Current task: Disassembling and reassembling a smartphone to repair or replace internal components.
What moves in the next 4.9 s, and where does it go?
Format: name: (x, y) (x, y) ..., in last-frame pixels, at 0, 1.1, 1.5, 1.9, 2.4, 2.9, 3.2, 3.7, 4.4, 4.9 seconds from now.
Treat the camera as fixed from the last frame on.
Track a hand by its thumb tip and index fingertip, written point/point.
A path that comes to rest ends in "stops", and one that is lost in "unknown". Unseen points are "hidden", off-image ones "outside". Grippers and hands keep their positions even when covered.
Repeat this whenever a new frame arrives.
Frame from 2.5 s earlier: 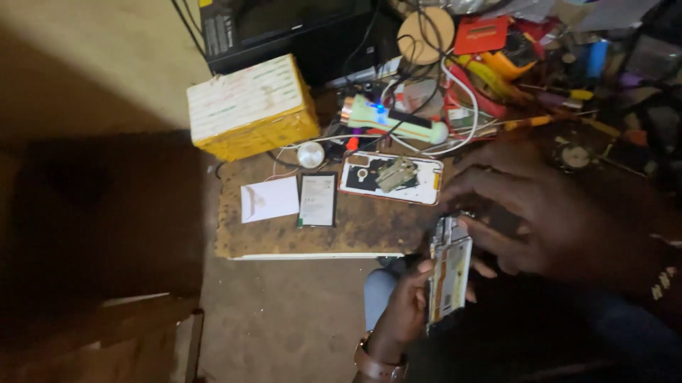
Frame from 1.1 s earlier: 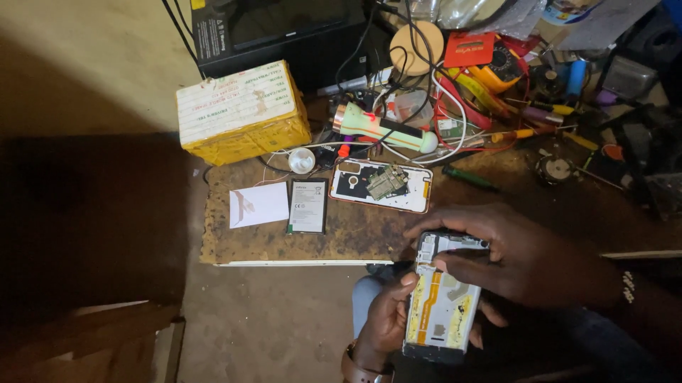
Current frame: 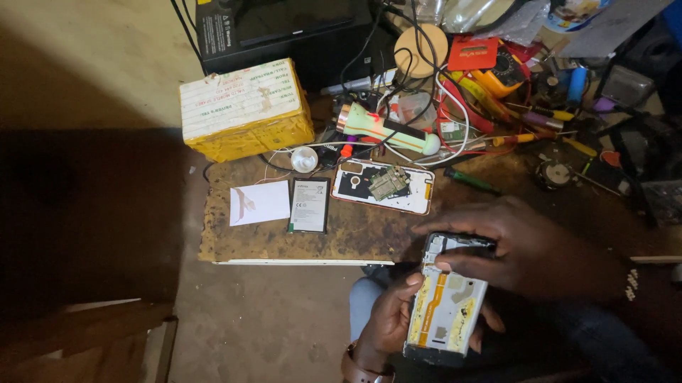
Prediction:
opened smartphone body: (449, 300) (444, 303) (450, 297) (450, 296) (450, 297) (436, 290) (304, 252) (308, 255) (349, 259) (353, 260)
green phone motherboard: (389, 183) (389, 183) (389, 183) (389, 183) (389, 183) (389, 183) (389, 183) (385, 186) (436, 168) (465, 154)
left hand: (421, 275)/(489, 299) (413, 275)/(473, 290) (410, 267)/(486, 275) (416, 271)/(486, 270) (424, 267)/(490, 272) (400, 261)/(477, 258) (279, 261)/(288, 243) (267, 247)/(309, 201) (312, 239)/(365, 207) (316, 242)/(355, 222)
right hand: (438, 265)/(413, 237) (438, 276)/(429, 261) (441, 267)/(430, 252) (442, 265)/(430, 252) (436, 266)/(416, 244) (463, 203)/(434, 200) (495, 162)/(482, 149) (405, 183)/(370, 173) (442, 175)/(436, 154) (464, 144)/(454, 162)

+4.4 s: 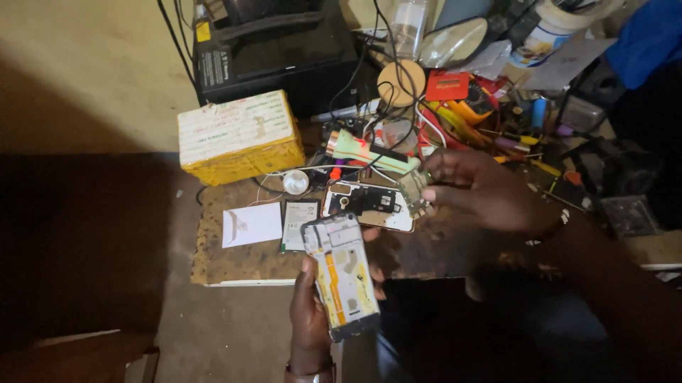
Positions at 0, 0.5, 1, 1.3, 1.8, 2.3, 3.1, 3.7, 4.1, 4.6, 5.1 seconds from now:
opened smartphone body: (340, 276) (344, 277) (294, 269) (302, 268) (359, 275) (360, 275) (364, 278) (375, 289) (398, 296) (393, 281) (394, 281)
green phone motherboard: (417, 189) (440, 177) (433, 184) (441, 192) (439, 210) (418, 199) (389, 327) (424, 250) (392, 252) (406, 322) (405, 287)
left hand: (305, 257)/(354, 226) (308, 260)/(345, 240) (254, 263)/(288, 217) (263, 261)/(300, 218) (322, 256)/(368, 228) (324, 256)/(368, 231) (331, 256)/(384, 230) (342, 263)/(401, 240) (365, 268)/(432, 259) (360, 263)/(386, 250) (369, 282)/(369, 256)
right hand: (423, 196)/(418, 177) (441, 168)/(433, 184) (439, 165)/(438, 179) (437, 174)/(441, 190) (442, 190)/(421, 198) (433, 187)/(398, 189) (436, 367)/(433, 365) (450, 255)/(445, 233) (433, 253)/(429, 242) (566, 278)/(516, 284) unknown

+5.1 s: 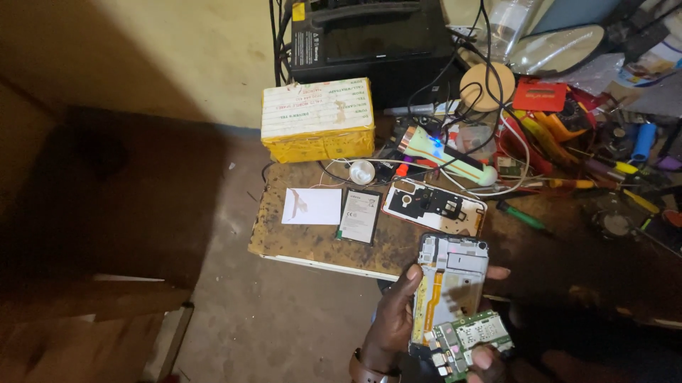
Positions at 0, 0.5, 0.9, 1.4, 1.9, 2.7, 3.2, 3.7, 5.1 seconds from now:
opened smartphone body: (449, 296) (455, 312) (462, 317) stops
green phone motherboard: (481, 305) (489, 265) (473, 269) (471, 274) (472, 274) (472, 274) (468, 271) (474, 277) (473, 279)
left hand: (421, 291)/(425, 264) (426, 277)/(491, 263) (435, 280)/(503, 285) (433, 281)/(503, 311) (433, 282)/(502, 317) (434, 282)/(500, 292) (430, 281)/(501, 311) (431, 284)/(502, 315) (471, 300)/(483, 272)

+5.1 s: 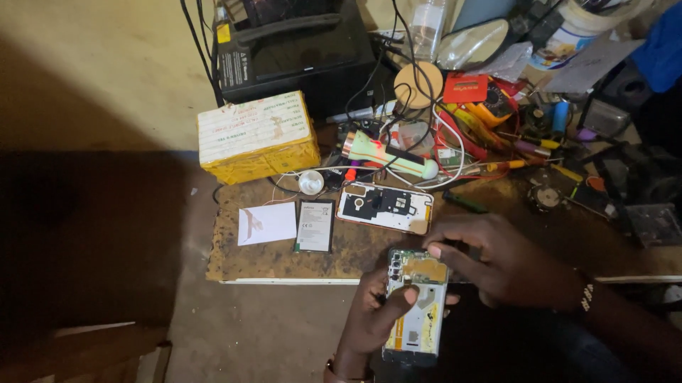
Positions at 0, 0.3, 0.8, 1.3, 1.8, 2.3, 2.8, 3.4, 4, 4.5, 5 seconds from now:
opened smartphone body: (415, 305) (415, 306) (414, 304) (412, 305) (403, 297) (321, 275) (324, 277) (368, 285) (386, 291) (389, 291) (401, 294)
green phone motherboard: (419, 267) (419, 267) (416, 264) (413, 264) (402, 256) (305, 238) (305, 239) (357, 245) (381, 248) (385, 246) hidden
black plastic motherboard cover: (394, 202) (394, 202) (394, 202) (394, 202) (394, 202) (394, 202) (394, 202) (382, 209) (388, 197) (422, 201) (402, 252)
left hand: (417, 288)/(430, 259) (413, 282)/(431, 262) (410, 277)/(420, 246) (406, 276)/(421, 261) (393, 269)/(409, 256) (307, 257)/(311, 234) (308, 256)/(316, 228) (345, 263)/(348, 270) (381, 255)/(381, 266) (349, 256)/(397, 242) (359, 259)/(391, 269)
right hand: (430, 250)/(427, 263) (430, 251)/(423, 264) (435, 237)/(419, 254) (430, 259)/(428, 260) (427, 241)/(422, 242) (432, 212)/(426, 197) (423, 218)/(424, 219) (390, 214)/(389, 189) (376, 214)/(388, 179) (422, 220)/(409, 182) (400, 270)/(388, 236)

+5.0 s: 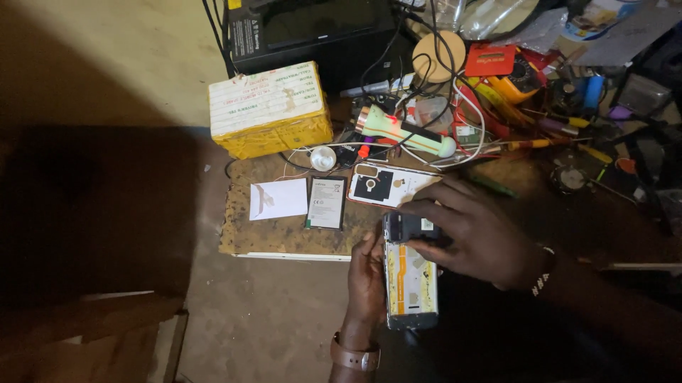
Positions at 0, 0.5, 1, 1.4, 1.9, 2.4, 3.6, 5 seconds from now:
opened smartphone body: (410, 271) (410, 270) (417, 273) (419, 271) (421, 272) (436, 243) (459, 204) (459, 204)
black plastic motherboard cover: (412, 228) (407, 228) (416, 229) (416, 227) (409, 230) (430, 198) (454, 169) (454, 169)
small white paper envelope: (278, 199) (278, 199) (278, 199) (278, 199) (278, 199) (278, 199) (390, 261) (398, 280)
left hand: (369, 235)/(401, 246) (381, 234)/(402, 244) (395, 234)/(418, 230) (388, 232)/(416, 230) (377, 224)/(403, 224) (375, 226)/(394, 214) (375, 277)/(367, 294) (368, 268)/(383, 256)
right hand: (410, 246)/(399, 212) (406, 247)/(395, 210) (419, 222)/(406, 223) (429, 224)/(425, 236) (428, 227)/(418, 238) (455, 196)/(453, 214) (421, 294)/(396, 233) (419, 283)/(402, 269)

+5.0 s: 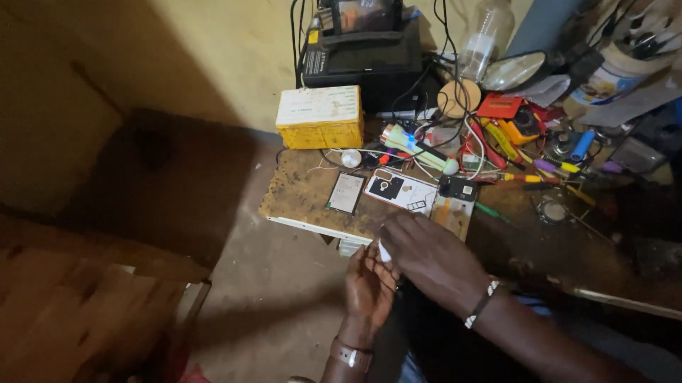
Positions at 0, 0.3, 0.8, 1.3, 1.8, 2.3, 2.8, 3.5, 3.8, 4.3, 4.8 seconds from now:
opened smartphone body: (454, 209) (454, 209) (454, 209) (454, 209) (454, 209) (454, 209) (454, 209) (454, 209) (454, 209) (420, 220) (386, 233)
black plastic motherboard cover: (458, 188) (458, 188) (458, 188) (458, 188) (458, 188) (458, 188) (458, 188) (458, 188) (458, 188) (422, 195) (385, 202)
small white paper envelope: (384, 251) (416, 222) (486, 183) (482, 184) (480, 186) (479, 183) (406, 230) (298, 171) stops
small thin metal pin: hidden (391, 248) (270, 227) hidden hidden hidden hidden hidden hidden hidden hidden
left hand: (365, 245)/(379, 239) (377, 252)/(391, 232) (265, 239)/(263, 231) (34, 315)/(12, 309) outside outside (383, 255)/(384, 232) (315, 206)/(304, 195) (339, 208)/(339, 197) (386, 216)/(394, 203) (335, 224)/(360, 201)
right hand: (396, 250)/(385, 237) (444, 229)/(416, 208) (494, 204)/(502, 157) unknown

